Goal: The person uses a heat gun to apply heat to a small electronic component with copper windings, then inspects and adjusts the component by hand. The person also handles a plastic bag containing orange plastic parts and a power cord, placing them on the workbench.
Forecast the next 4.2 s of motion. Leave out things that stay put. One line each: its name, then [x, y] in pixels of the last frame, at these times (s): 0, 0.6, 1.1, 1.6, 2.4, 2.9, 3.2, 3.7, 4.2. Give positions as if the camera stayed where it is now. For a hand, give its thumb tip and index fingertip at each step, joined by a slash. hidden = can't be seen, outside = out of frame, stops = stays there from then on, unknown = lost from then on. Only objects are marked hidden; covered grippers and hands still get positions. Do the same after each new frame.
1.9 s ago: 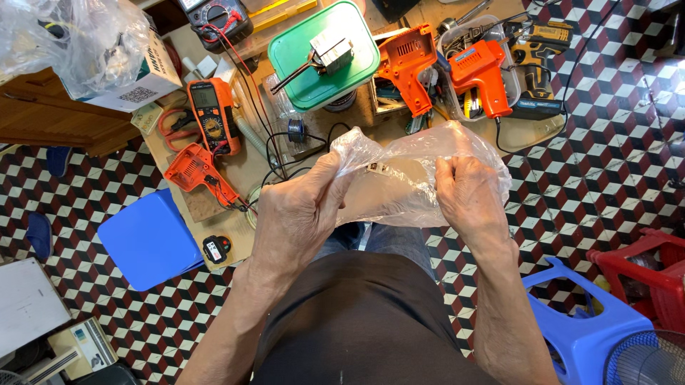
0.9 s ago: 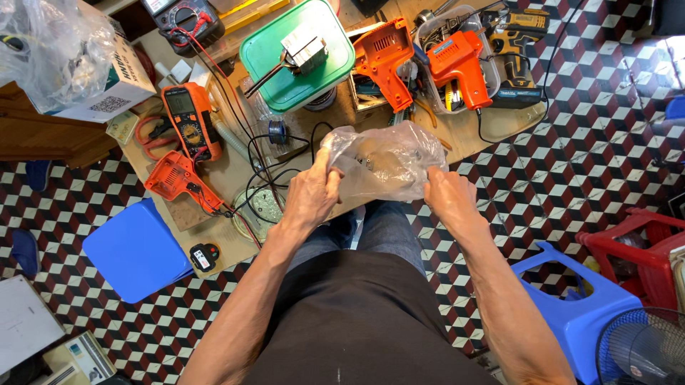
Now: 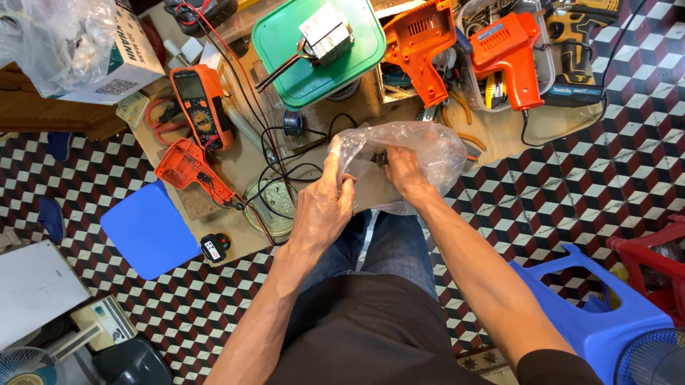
clear plastic bag of small parts: [400, 163] [404, 161] [400, 159] [405, 162] [395, 166] [393, 167] [389, 165] [365, 163] [365, 163]
left hand: [350, 181]/[334, 138] [351, 187]/[336, 143] [350, 188]/[333, 143] [346, 191]/[336, 165] [344, 192]/[327, 149] [343, 190]/[327, 148] [343, 191]/[328, 147] [357, 219]/[345, 190] [408, 174]/[420, 159]
right hand: [387, 168]/[389, 142] [401, 159]/[396, 152] [396, 158]/[396, 152] [395, 165]/[395, 159] [394, 168]/[392, 165] [396, 162]/[393, 161] [392, 163]/[392, 162] [396, 170]/[395, 171] [420, 183]/[425, 177]

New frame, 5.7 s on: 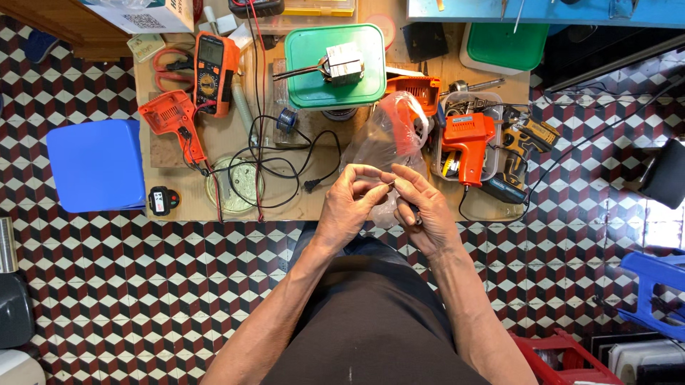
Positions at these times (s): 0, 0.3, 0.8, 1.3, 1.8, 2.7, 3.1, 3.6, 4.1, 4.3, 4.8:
clear plastic bag of small parts: [385, 148] [385, 148] [385, 148] [385, 148] [385, 148] [397, 162] [390, 166] [379, 174] [376, 166] stops
tiny metal part: [392, 184] [390, 185] [384, 192] [385, 191] [437, 173] hidden hidden hidden hidden hidden hidden
left hand: [385, 186]/[380, 173] [385, 191]/[378, 176] [377, 195]/[374, 182] [383, 200]/[379, 184] [378, 197]/[382, 180] [353, 152]/[347, 158] [324, 172]/[326, 162] stops
right hand: [402, 183]/[393, 167] [398, 187]/[395, 171] [394, 192]/[390, 189] [395, 193]/[394, 195] [444, 169]/[432, 180] [369, 185]/[364, 170] [379, 190]/[377, 185] [363, 193]/[366, 193] [355, 176]/[362, 180] [358, 175]/[363, 179] [360, 180]/[366, 180]

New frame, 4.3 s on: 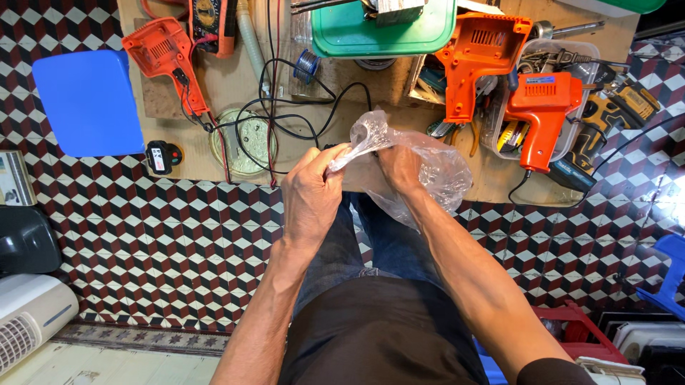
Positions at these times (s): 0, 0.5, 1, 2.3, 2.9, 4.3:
clear plastic bag of small parts: [409, 167] [410, 167] [413, 166] [421, 167] stops
left hand: [343, 160]/[346, 142] [344, 160]/[347, 143] [343, 155]/[343, 142] [349, 160]/[351, 148] [361, 153]/[363, 140] [360, 150]/[364, 135]
right hand: [379, 140]/[384, 143] [381, 147]/[387, 145] [387, 146]/[390, 145] [406, 143]/[404, 147] [417, 146]/[414, 155] [397, 145]/[398, 146]

